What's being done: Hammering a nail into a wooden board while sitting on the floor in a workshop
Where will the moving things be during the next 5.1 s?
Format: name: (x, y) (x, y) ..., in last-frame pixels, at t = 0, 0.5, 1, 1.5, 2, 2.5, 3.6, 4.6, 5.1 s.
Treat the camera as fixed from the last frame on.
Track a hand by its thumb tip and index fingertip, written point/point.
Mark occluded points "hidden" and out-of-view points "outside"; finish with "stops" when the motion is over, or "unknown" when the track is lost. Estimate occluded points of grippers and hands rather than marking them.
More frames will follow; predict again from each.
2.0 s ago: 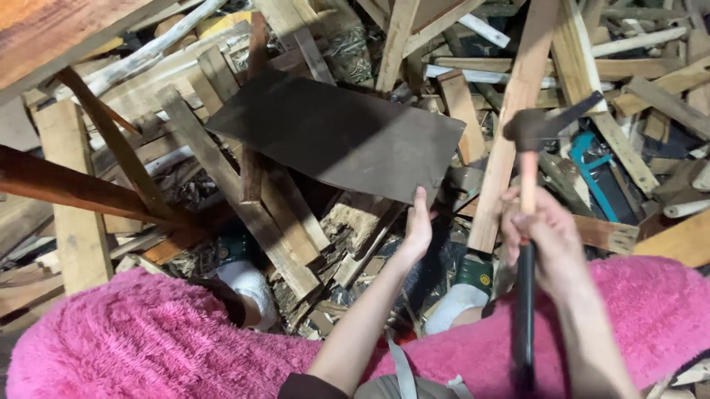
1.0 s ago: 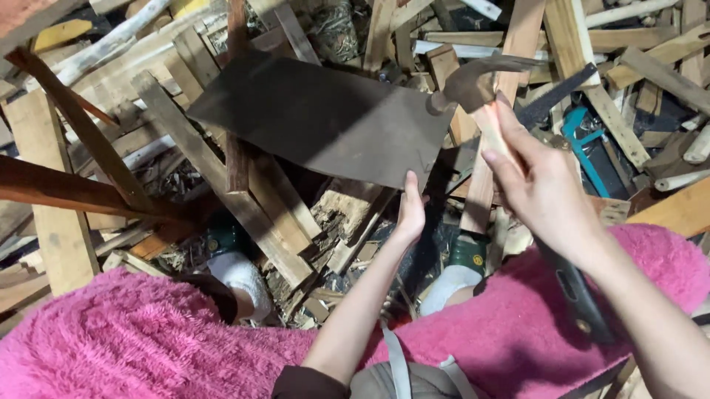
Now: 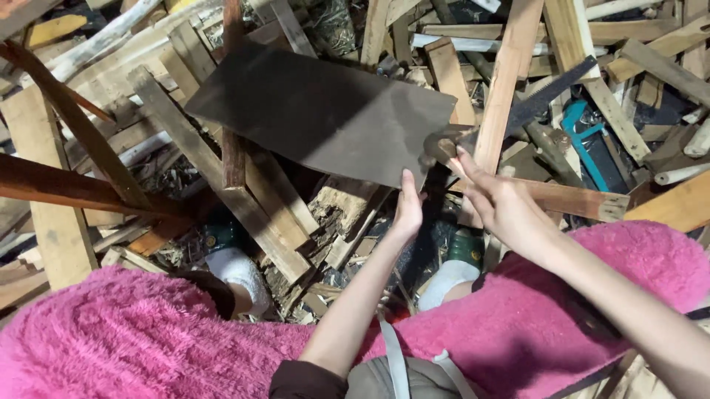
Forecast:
claw hammer: (510, 216) (529, 213) (530, 190) (532, 188) (483, 202) (471, 199) stops
left hand: (404, 175)/(411, 176) (406, 164)/(417, 179) (410, 163)/(419, 178) (401, 175)/(417, 179) (416, 166)/(413, 172) (420, 166)/(425, 177) (429, 191)/(428, 186) (414, 192)/(403, 190) (424, 169)/(427, 169)
right hand: (473, 194)/(462, 163) (487, 175)/(477, 141) (505, 164)/(507, 113) (508, 165)/(527, 102) (480, 181)/(491, 159) (444, 158)/(439, 150) (427, 167)/(429, 156) stops

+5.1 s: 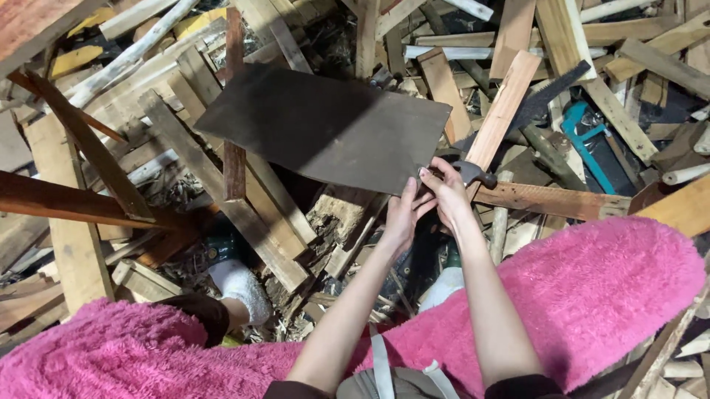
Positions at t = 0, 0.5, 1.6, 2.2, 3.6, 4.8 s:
claw hammer: (461, 208) (461, 208) (454, 211) (511, 200) (493, 218) (508, 226)
left hand: (414, 178)/(420, 177) (414, 176)/(394, 206) (410, 185)/(441, 220) (410, 187)/(430, 214) (404, 183)/(444, 210) (402, 185)/(445, 208)
right hand: (420, 173)/(422, 160) (421, 172)/(423, 159) (448, 204)/(455, 200) (511, 162)/(506, 152) (466, 189)/(463, 152) (473, 191)/(460, 143)

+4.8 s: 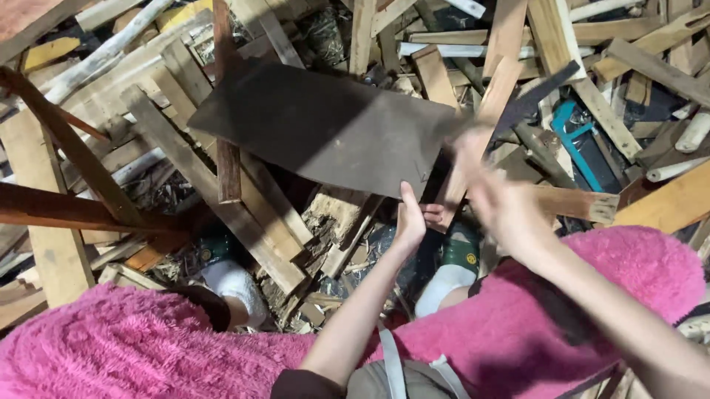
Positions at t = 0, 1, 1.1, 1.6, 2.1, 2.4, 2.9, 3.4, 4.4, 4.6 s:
claw hammer: (516, 222) (530, 216) (523, 210) (519, 197) (463, 225) stops
short pale wooden stick: hidden hidden hidden hidden hidden hidden (401, 195) (416, 203) (425, 201) (409, 203)
left hand: (400, 184)/(441, 207) (403, 186)/(440, 208) (403, 185)/(442, 207) (403, 179)/(436, 207) (399, 183)/(437, 210) (400, 184)/(433, 209) (410, 197)/(409, 205) (424, 205)/(418, 215) (429, 211)/(416, 208) (427, 202)/(407, 214)
right hand: (476, 188)/(465, 142) (494, 174)/(499, 121) (497, 177)/(506, 125) (515, 162)/(537, 107) (466, 151)/(452, 165) (433, 178)/(440, 169) (431, 158)/(438, 146) (434, 152)/(443, 148) (445, 161)/(437, 140) (442, 167)/(439, 145)

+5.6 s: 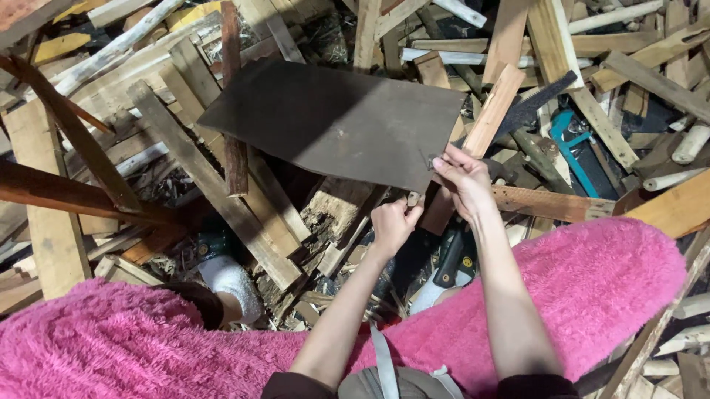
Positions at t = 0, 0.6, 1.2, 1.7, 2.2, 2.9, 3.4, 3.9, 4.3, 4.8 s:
claw hammer: (463, 225) (463, 225) (463, 225) (463, 225) (463, 225) (463, 225) (463, 225) (469, 220) (494, 221) (511, 243)
left hand: (420, 206)/(407, 220) (427, 202)/(410, 211) (424, 204)/(414, 212) (423, 204)/(410, 209) (427, 204)/(410, 212) (375, 156)/(394, 167) (376, 149)/(365, 170) (374, 153)/(363, 172) (372, 155)/(360, 177) (374, 160)/(371, 164)
right hand: (436, 164)/(445, 144) (431, 167)/(438, 149) (432, 167)/(439, 149) (433, 167)/(440, 149) (431, 167)/(440, 150) (430, 166)/(439, 148) (428, 173)/(438, 153) (444, 222)/(472, 218) (486, 209)/(484, 209) (488, 241)/(496, 177)

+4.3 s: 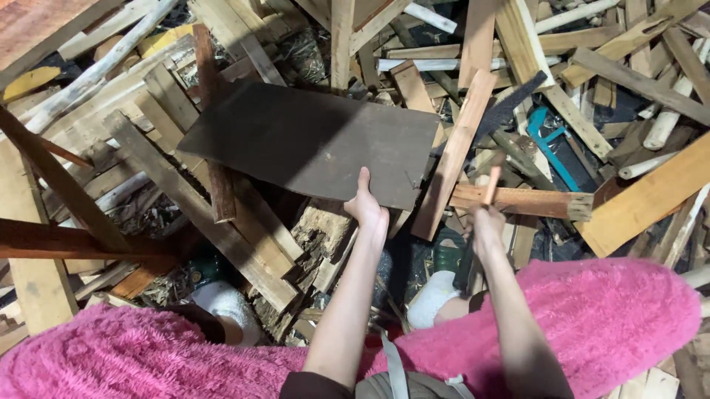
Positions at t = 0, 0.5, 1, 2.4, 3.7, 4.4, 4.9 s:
claw hammer: (483, 219) (504, 241) (503, 233) (512, 234) (518, 223) (524, 217) (511, 213)
left hand: (363, 164)/(351, 186) (366, 168)/(362, 173) (363, 169)/(357, 183) (364, 173)/(359, 182) (363, 170)/(360, 184) (360, 175)/(356, 182) (363, 172)/(352, 184)
right hand: (474, 209)/(473, 209) (483, 240)/(486, 179) (480, 219)/(462, 173) (479, 222)/(474, 192) (492, 214)/(481, 180) (499, 208)/(492, 168) (482, 199)/(491, 214)

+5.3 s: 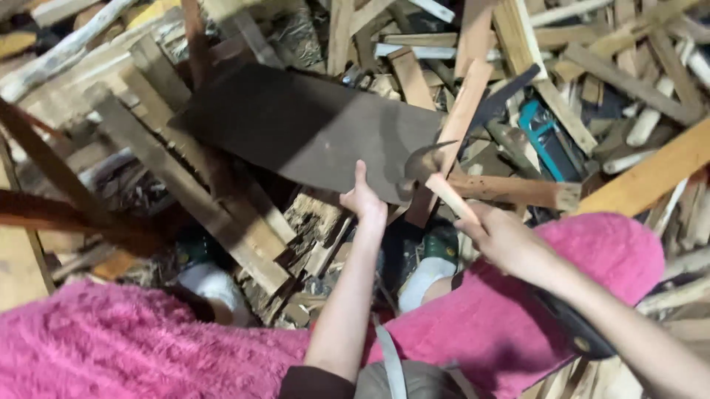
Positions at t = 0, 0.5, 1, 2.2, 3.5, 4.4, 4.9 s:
claw hammer: (497, 242) (502, 226) (498, 238) (560, 189) (483, 250) (498, 233) (510, 208)
right hand: (464, 220)/(466, 228) (472, 212)/(481, 215) (482, 217)/(480, 224) (511, 173)/(524, 186) (463, 227)/(462, 225) (471, 217)/(475, 231) (486, 205)/(490, 212)

